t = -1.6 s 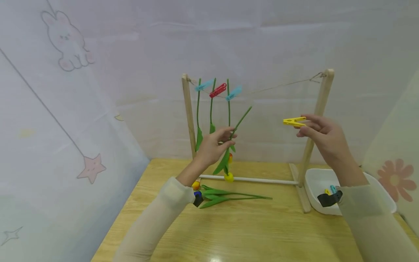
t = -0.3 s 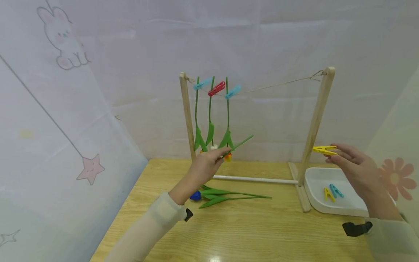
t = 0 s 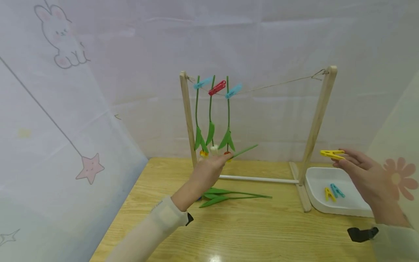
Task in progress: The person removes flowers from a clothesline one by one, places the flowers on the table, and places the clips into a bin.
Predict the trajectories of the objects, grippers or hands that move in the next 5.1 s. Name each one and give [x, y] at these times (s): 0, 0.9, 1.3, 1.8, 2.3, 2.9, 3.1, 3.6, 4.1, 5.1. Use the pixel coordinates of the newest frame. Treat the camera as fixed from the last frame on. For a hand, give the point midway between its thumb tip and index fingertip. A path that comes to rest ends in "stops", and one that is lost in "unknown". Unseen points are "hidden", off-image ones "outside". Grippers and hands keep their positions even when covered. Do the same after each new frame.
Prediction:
yellow tulip: [223, 161] [222, 179] [221, 185] [218, 188] stops
yellow clothespin: [333, 154] [350, 164] [351, 167] [353, 170] [357, 176] [345, 191] stops
left hand: [224, 160] [230, 176] [233, 183] [235, 188] [237, 191] [236, 193] [233, 191] [230, 180] [228, 166] [219, 139]
right hand: [334, 156] [351, 166] [352, 168] [353, 172] [359, 177] [365, 180] [363, 179] [351, 170] [335, 160] [306, 138]

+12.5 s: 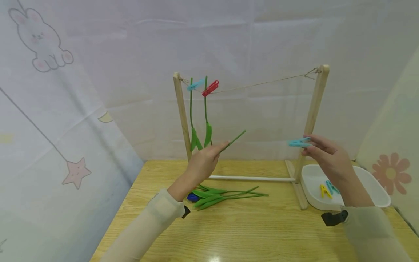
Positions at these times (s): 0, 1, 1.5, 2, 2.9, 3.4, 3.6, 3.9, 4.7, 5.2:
red-orange tulip: [216, 154] [216, 165] [215, 171] [217, 175] [216, 182] [217, 186] stops
light blue clothespin: [300, 143] [318, 155] [327, 160] [335, 166] [334, 170] [326, 173] [311, 182] stops
left hand: [219, 148] [222, 163] [225, 172] [228, 176] [229, 186] [228, 187] [227, 187] [226, 185] [221, 170] [217, 148]
right hand: [302, 143] [322, 155] [330, 160] [337, 167] [334, 171] [328, 167] [328, 167] [331, 166] [324, 150] [312, 130]

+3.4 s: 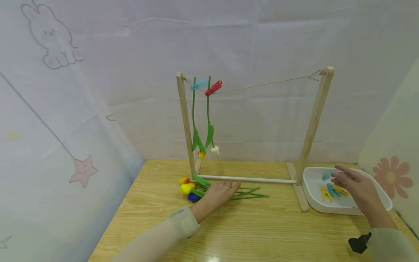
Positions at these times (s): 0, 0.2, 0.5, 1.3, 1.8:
light blue clothespin: [328, 175] [313, 184] stops
left hand: [228, 188] [227, 188] [226, 186] [223, 170] [219, 149]
right hand: [330, 170] [330, 169] [333, 168] [327, 152] [316, 132]

